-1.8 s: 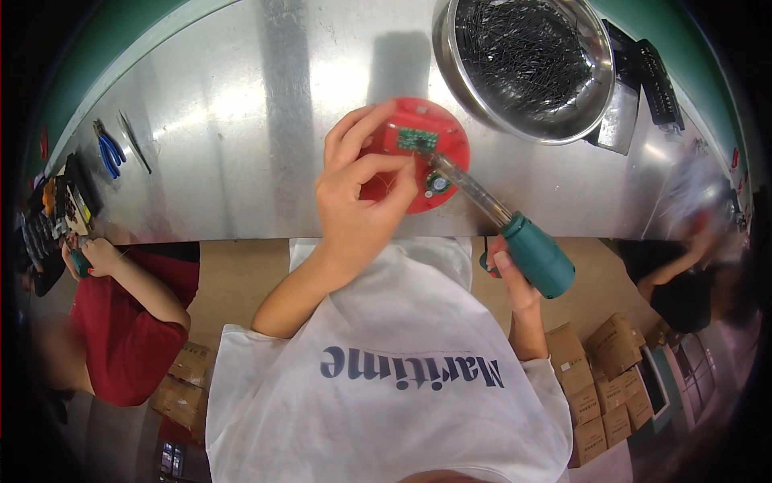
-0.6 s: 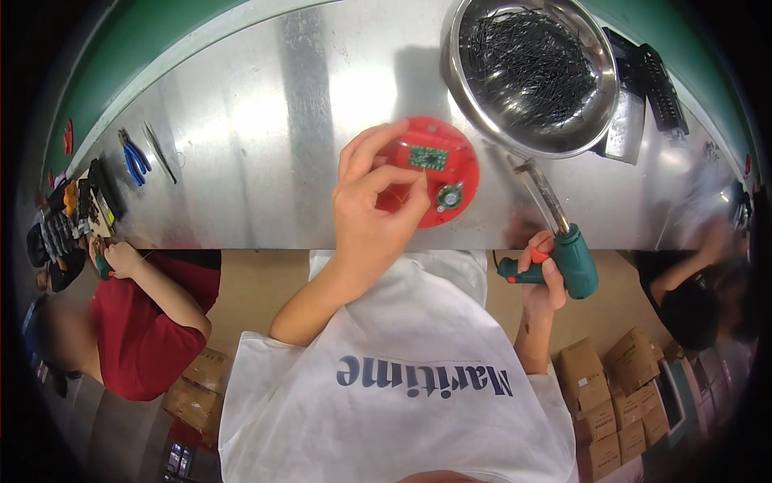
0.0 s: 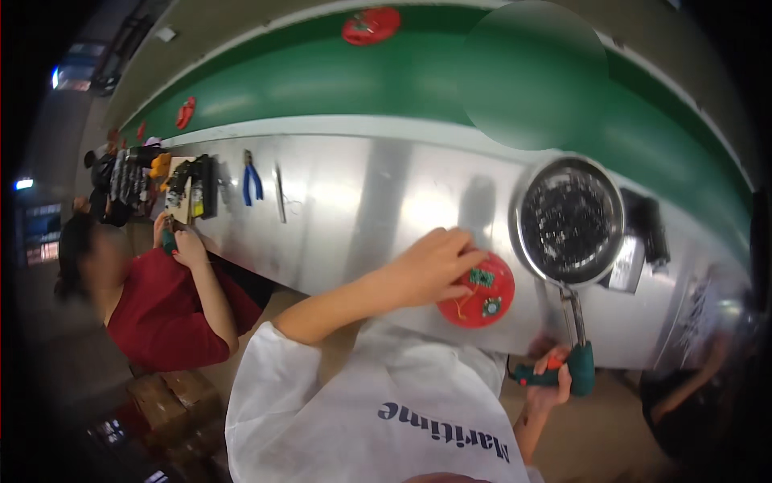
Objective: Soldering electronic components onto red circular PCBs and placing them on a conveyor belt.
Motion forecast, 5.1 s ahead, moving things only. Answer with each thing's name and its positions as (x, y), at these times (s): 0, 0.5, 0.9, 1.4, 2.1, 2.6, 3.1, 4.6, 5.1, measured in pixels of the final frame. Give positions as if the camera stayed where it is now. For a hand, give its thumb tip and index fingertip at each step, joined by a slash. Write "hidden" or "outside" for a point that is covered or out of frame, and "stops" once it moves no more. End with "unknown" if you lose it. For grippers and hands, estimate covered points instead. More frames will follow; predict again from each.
green soldering gun: (578, 366) (590, 366) (604, 333) (597, 354) (589, 377) (582, 370) (583, 367) (552, 316) (538, 308)
red disc with circuit board: (475, 290) (343, 65) (380, 37) (380, 37) (380, 37) (380, 37) (380, 37) hidden hidden
red disc with circuit board: (186, 114) (186, 114) (186, 114) (180, 120) (468, 245) (485, 277) stops
left hand: (464, 280)/(479, 250) (333, 64)/(316, 67) (291, 44)/(284, 43) (176, 117)/(163, 121) (460, 242)/(479, 223) (541, 201)/(546, 194) (557, 195)/(562, 183) (459, 283)/(453, 274) (472, 306)/(478, 300)
right hand: (564, 369)/(560, 356) (581, 363)/(573, 355) (604, 319)/(586, 313) (594, 369)/(579, 372) (585, 383)/(577, 372) (575, 374)/(565, 362) (576, 369)/(567, 358) (506, 317)/(527, 299) (492, 308)/(514, 288)

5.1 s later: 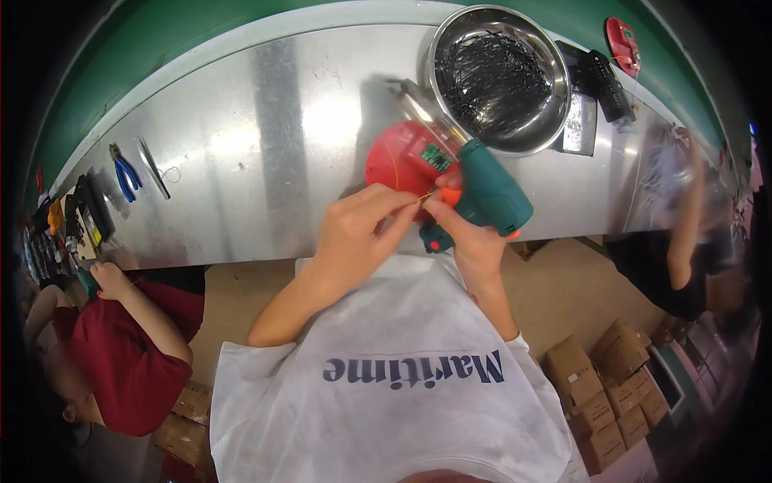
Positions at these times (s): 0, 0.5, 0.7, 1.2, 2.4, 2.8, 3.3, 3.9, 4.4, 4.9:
green soldering gun: (489, 190) (494, 192) (496, 193) (496, 187) (508, 270) (508, 273) (531, 264) (543, 255) (549, 253) (556, 251)
red disc with circuit board: (413, 165) (413, 165) (413, 165) (413, 165) (417, 176) (417, 177) (414, 177) (412, 176) (326, 9) outside
left hand: (407, 208)/(412, 198) (422, 227)/(429, 210) (419, 219)/(427, 207) (424, 221)/(427, 212) (417, 184)/(420, 177) (418, 184)/(422, 178) (419, 184)/(420, 179) (428, 188)/(425, 153) outside outside
right hand: (432, 202)/(452, 173) (440, 206)/(455, 179) (441, 209)/(457, 185) (444, 205)/(455, 183) (473, 274)/(481, 267) (475, 271)/(484, 260) (505, 271)/(500, 252) (520, 259)/(515, 241) (538, 261)/(526, 242) (548, 257)/(534, 245)

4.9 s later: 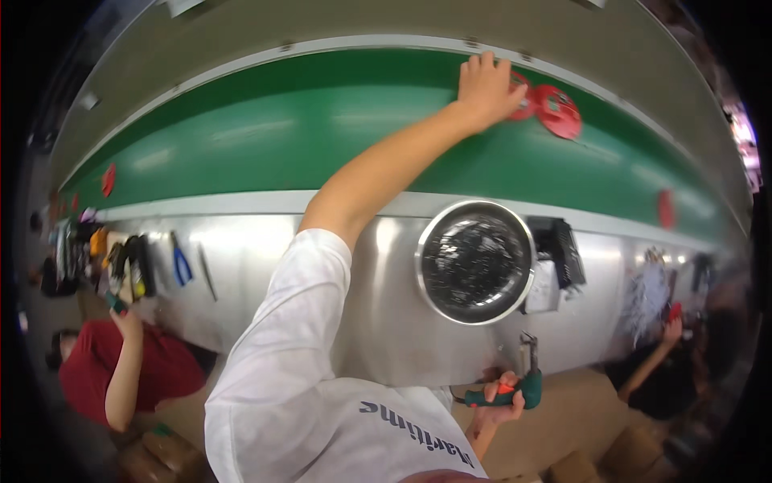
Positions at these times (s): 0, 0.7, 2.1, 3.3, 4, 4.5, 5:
green soldering gun: (528, 388) hidden (537, 385) (524, 384) (480, 378) (484, 371) (483, 364)
red disc with circuit board: (515, 97) (571, 245) stops
red disc with circuit board: (109, 180) (109, 180) (408, 345) (400, 331) stops
left hand: (519, 91)/(496, 66) (137, 178)/(128, 184) (372, 368)/(386, 360) (471, 238)/(475, 235) (420, 394)/(423, 387) (393, 368)/(390, 362) (384, 355)/(386, 351)
right hand: (521, 393)/(510, 383) (556, 365)/(544, 356) (535, 392)/(526, 384) (510, 381)/(505, 372) (436, 388)/(452, 367) (438, 378)/(455, 359) (437, 372)/(454, 353)

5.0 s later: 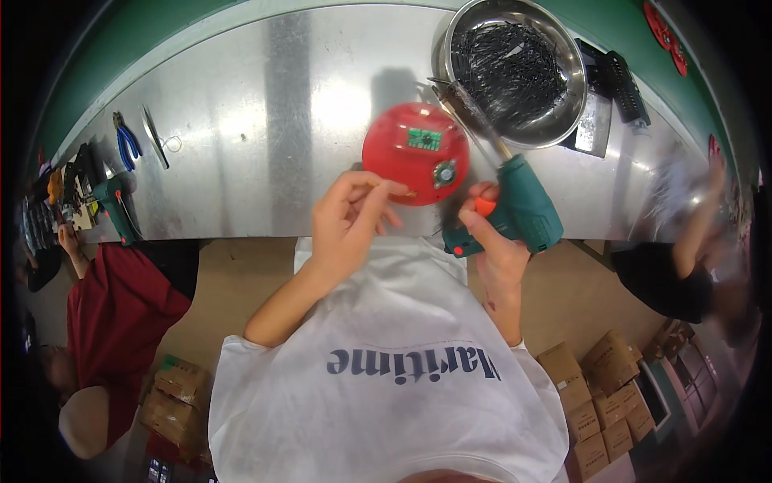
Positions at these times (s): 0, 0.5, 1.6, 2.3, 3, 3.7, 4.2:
green soldering gun: (526, 205) (502, 185) (503, 185) (528, 252) (518, 256) (545, 250) (552, 245)
left hand: (391, 193)/(394, 188) (418, 208)/(423, 197) (424, 214)/(430, 204) (410, 173)/(409, 167) unknown
right hand: (465, 216)/(487, 189) (442, 196)/(462, 169) (447, 198)/(460, 179) (487, 254)/(493, 241) (481, 257)/(489, 242) (520, 257)/(517, 230) (534, 250)/(525, 236)

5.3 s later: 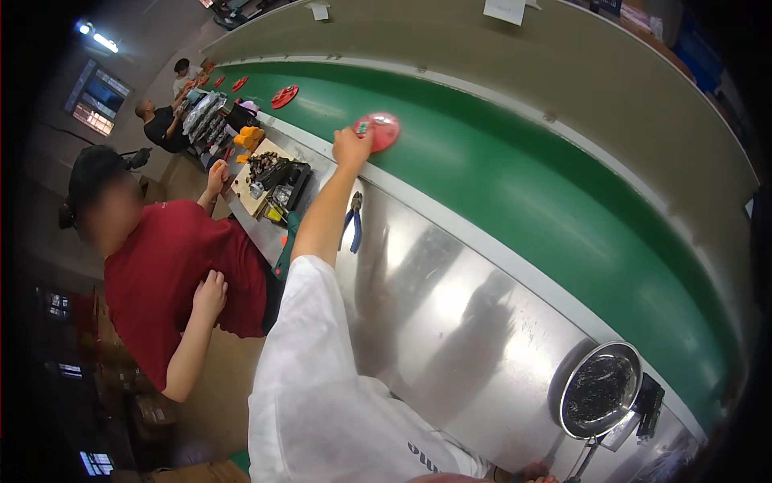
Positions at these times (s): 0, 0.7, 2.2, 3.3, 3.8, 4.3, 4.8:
red disc with circuit board: (376, 132) (385, 139) (423, 159) (445, 139) hidden hidden hidden
red disc with circuit board: (285, 97) (285, 97) (285, 97) (285, 97) (325, 102) (335, 93) (509, 411)
left hand: (377, 129)/(359, 134) (382, 139)/(359, 141) (417, 185)/(408, 171) (432, 129)/(434, 118) (325, 106)/(306, 106) (338, 95)/(325, 90) (496, 397)/(520, 396)

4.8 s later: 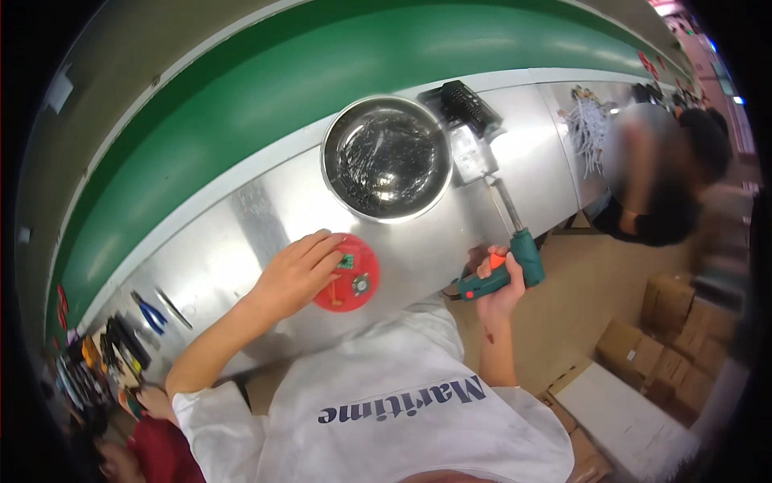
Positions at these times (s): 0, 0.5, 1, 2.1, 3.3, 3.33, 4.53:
green soldering gun: (522, 258) (527, 251) (529, 256) (460, 249) (443, 254) (444, 254) (473, 268)
red disc with circuit board: (341, 273) (362, 263) stops
left hand: (329, 274)/(337, 252) (369, 170)/(373, 160) (367, 183)/(363, 174) (358, 277)/(351, 278) (398, 300)/(398, 290) (398, 299)/(397, 290) (370, 280)/(369, 272)
right hand: (515, 257)/(503, 252) (513, 251)/(501, 246) (512, 259)/(501, 251) (418, 279)/(428, 252) (404, 286)/(410, 260) (405, 286)/(411, 260) (442, 281)/(440, 271)

